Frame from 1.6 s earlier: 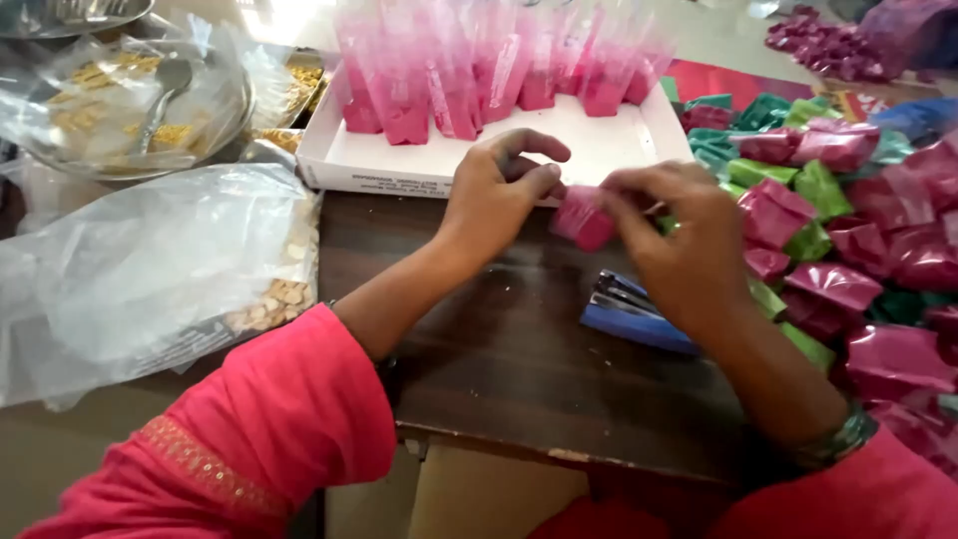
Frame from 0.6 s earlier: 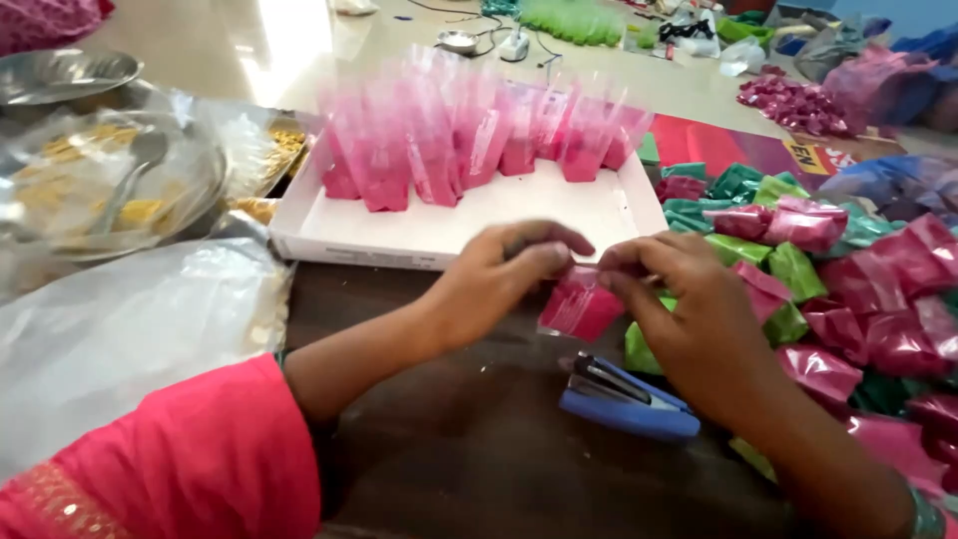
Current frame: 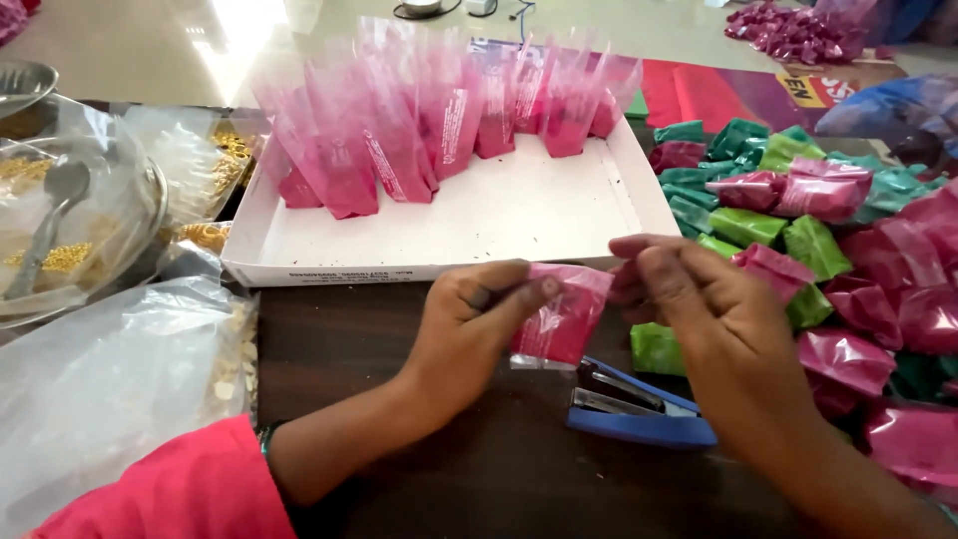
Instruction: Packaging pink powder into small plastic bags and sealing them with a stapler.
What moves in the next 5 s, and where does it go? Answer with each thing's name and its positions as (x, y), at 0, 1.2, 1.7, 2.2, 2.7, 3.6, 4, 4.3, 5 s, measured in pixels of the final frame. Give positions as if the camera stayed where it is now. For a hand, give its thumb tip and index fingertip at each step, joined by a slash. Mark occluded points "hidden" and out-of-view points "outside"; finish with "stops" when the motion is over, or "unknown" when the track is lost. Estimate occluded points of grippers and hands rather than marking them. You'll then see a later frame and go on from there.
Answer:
small pink powder packet: (558, 316) (561, 336) (578, 323) (577, 323) (586, 335) (580, 339) (582, 348) (570, 342) (538, 318)
left hand: (548, 290)/(555, 300) (537, 285)/(561, 291) (566, 314)/(575, 294) (560, 307)/(563, 285) (569, 313)/(577, 296) (563, 305)/(563, 295) (563, 317)/(554, 305) (567, 312)/(571, 292) (556, 287)/(556, 287)
right hand: (651, 260)/(610, 255) (615, 334)/(582, 306) (620, 316)/(599, 284) (613, 327)/(607, 277) (627, 315)/(613, 295) (623, 309)/(610, 283) (620, 316)/(606, 295) (605, 327)/(592, 299) (582, 335)/(570, 320)

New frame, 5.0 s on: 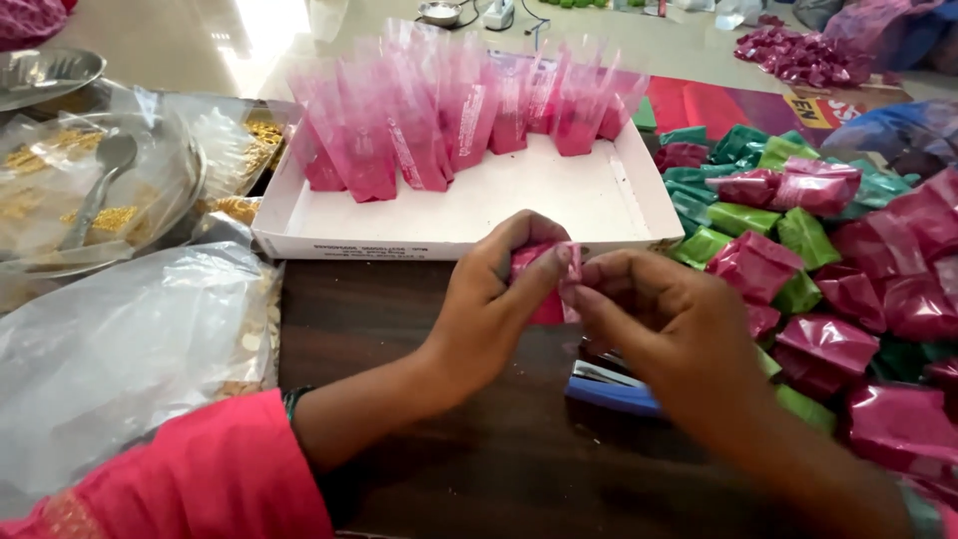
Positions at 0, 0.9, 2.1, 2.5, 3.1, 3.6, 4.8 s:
small pink powder packet: (545, 283) (568, 297) (552, 292) (555, 291) (522, 254) (569, 327) (945, 339)
blue stapler: (612, 382) (605, 352) (627, 353) (626, 344) (612, 355) (592, 389) (592, 389)
left hand: (561, 252)/(562, 256) (583, 307)/(583, 296) (573, 362)/(587, 303) (583, 339)/(591, 295) (482, 229)/(523, 226) (551, 291)/(588, 287) (535, 270)/(538, 277)
right hand: (585, 299)/(573, 288) (599, 388)/(595, 331) (611, 378)/(616, 313) (612, 363)/(617, 307) (594, 398)/(596, 304) (608, 360)/(616, 325) outside

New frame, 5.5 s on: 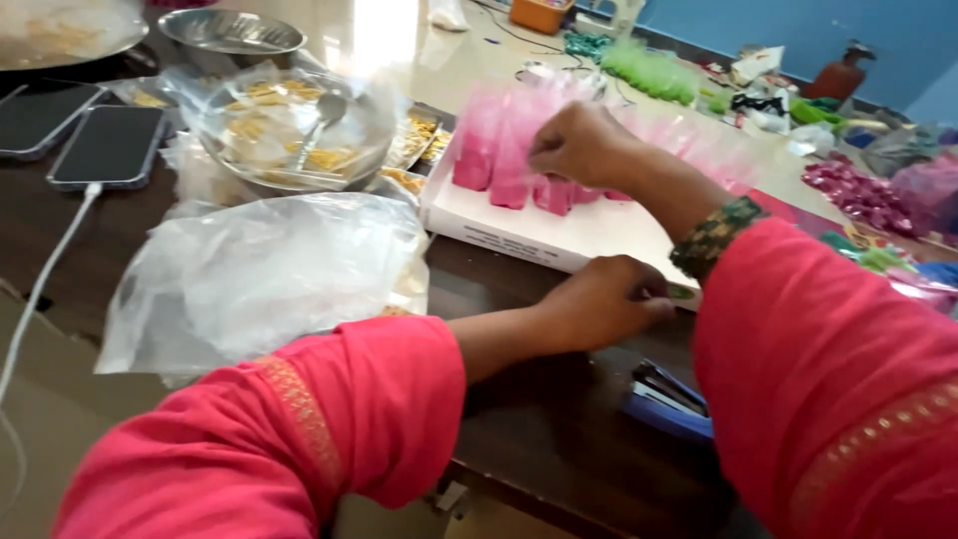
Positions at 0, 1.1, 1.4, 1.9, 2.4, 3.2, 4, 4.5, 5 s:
open plastic bag of pink powder: (513, 157) (661, 316) (654, 307) (674, 265) (699, 273) (725, 321) (707, 281) (729, 277) (724, 280)
left hand: (670, 310)/(666, 300) (609, 339)/(623, 311) (619, 349)/(639, 317) (670, 328)/(677, 267) (684, 314)/(681, 262) (712, 326)/(708, 290) (688, 316)/(680, 308) (688, 309)/(690, 293) (670, 307)/(659, 297)
right hand: (537, 167)/(538, 161) (726, 366)/(723, 353) (672, 358)/(683, 340) (703, 332)/(734, 316) (709, 326)/(719, 319) (710, 341)/(723, 312) (689, 341)/(687, 318) (707, 328)/(702, 299) (820, 267)/(847, 239)

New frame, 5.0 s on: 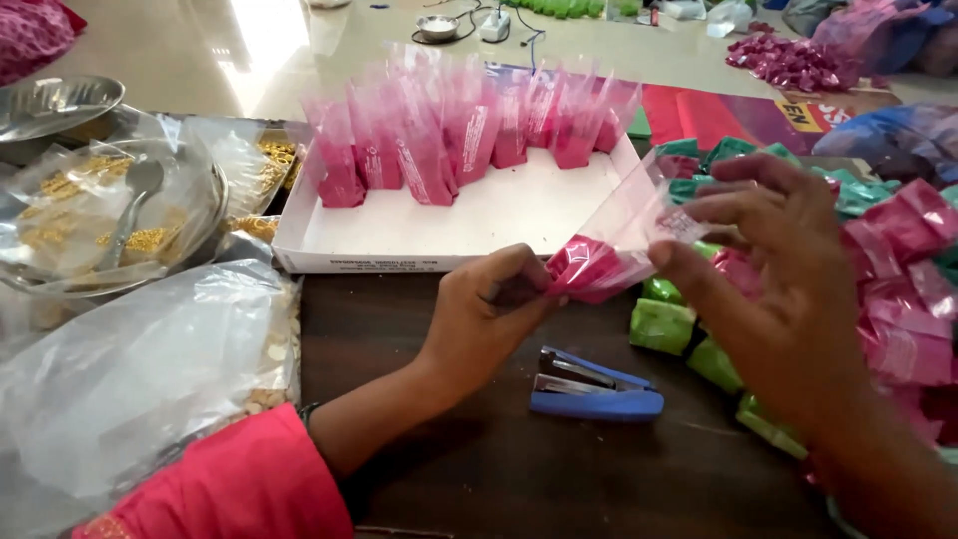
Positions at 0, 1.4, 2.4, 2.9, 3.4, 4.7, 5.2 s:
open plastic bag of pink powder: (614, 249) (704, 356) (848, 243) (871, 231) (869, 258) (819, 302) (864, 329)
left hand: (559, 300)/(546, 291) (648, 414)/(622, 385) (839, 328)/(829, 354) (859, 326)/(842, 353) (821, 336)/(804, 345) (826, 380)/(841, 348) (848, 411)/(860, 363)
right hand: (675, 240)/(700, 197) (789, 328)/(821, 313) outside outside unknown

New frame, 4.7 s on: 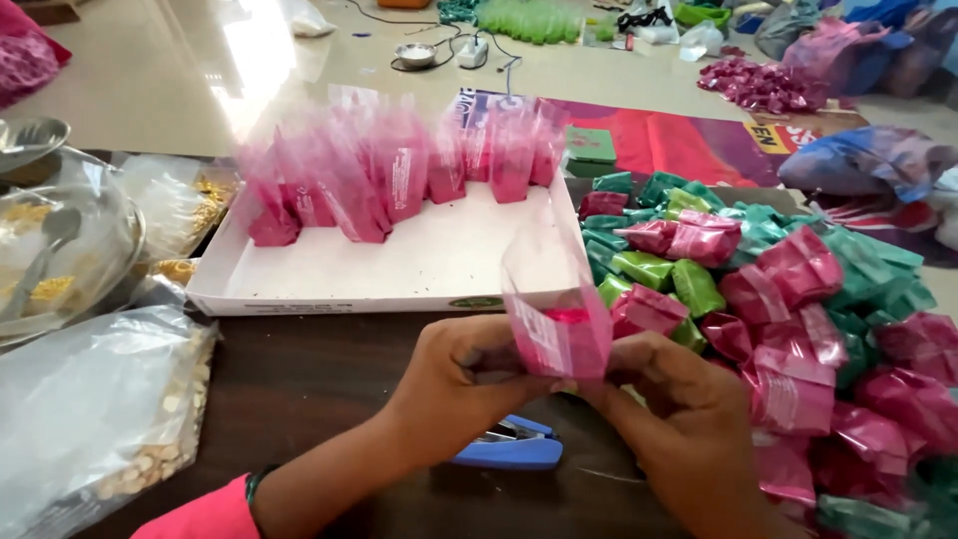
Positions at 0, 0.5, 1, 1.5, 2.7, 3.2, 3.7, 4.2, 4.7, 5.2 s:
open plastic bag of pink powder: (558, 310) (582, 334) (588, 345) (575, 312) (534, 341) (528, 343) (537, 343) (492, 342) (508, 354) (525, 345)
left hand: (554, 384)/(568, 353) (554, 413)/(570, 367) (554, 410)/(544, 375) (549, 373)/(531, 339) (524, 339)/(508, 335) (517, 336)/(504, 331) (516, 331)/(515, 327) (469, 290)/(472, 291) (492, 304)/(494, 305) (517, 331)/(503, 319)
right hand: (591, 392)/(588, 362) (600, 392)/(605, 370) (597, 390)/(594, 350) (584, 347)/(575, 307) (575, 337)/(583, 322) (552, 353)/(557, 342) (570, 334)/(576, 291) (533, 362)/(537, 307) (533, 348)/(531, 328) (556, 297)/(557, 293)

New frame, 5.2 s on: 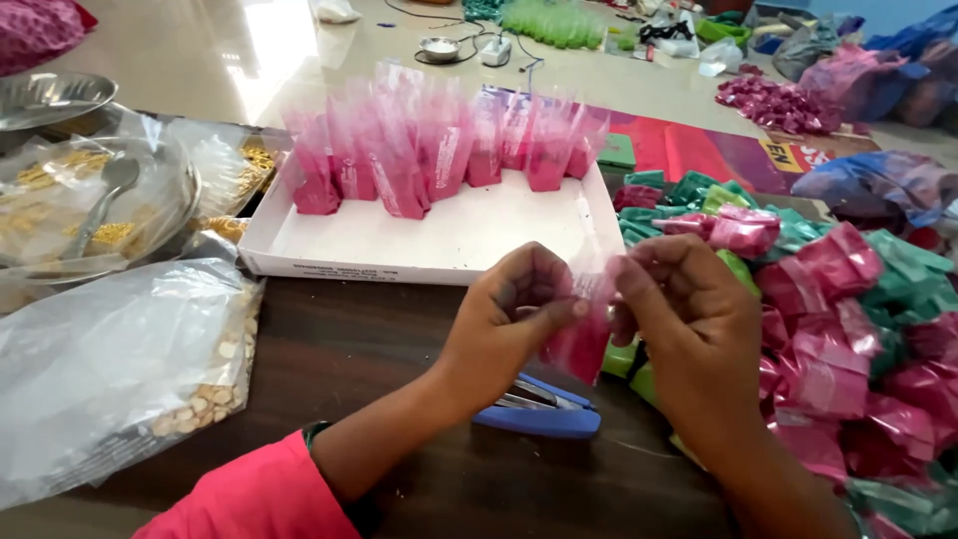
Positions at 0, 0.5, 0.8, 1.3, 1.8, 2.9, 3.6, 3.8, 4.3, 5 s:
open plastic bag of pink powder: (585, 317) (555, 303) (552, 318) (559, 316) (562, 307) (572, 313) (551, 322) (552, 324) (560, 321) (564, 337)
left hand: (577, 304)/(562, 291) (552, 290)/(533, 284) (552, 290)/(535, 280) (560, 298)/(553, 245) (561, 303)/(556, 299) (561, 298)/(561, 288) (557, 288)/(560, 278) (551, 289)/(559, 276) (538, 281)/(550, 282) (555, 292)/(565, 269)
right hand: (623, 271)/(623, 267) (580, 310)/(583, 273) (568, 325)/(562, 303) (598, 296)/(592, 285) (652, 264)/(658, 245) (604, 295)/(595, 277) (594, 302)/(583, 283) (596, 296)/(586, 279) (611, 309)/(586, 290) (602, 300)/(594, 278)

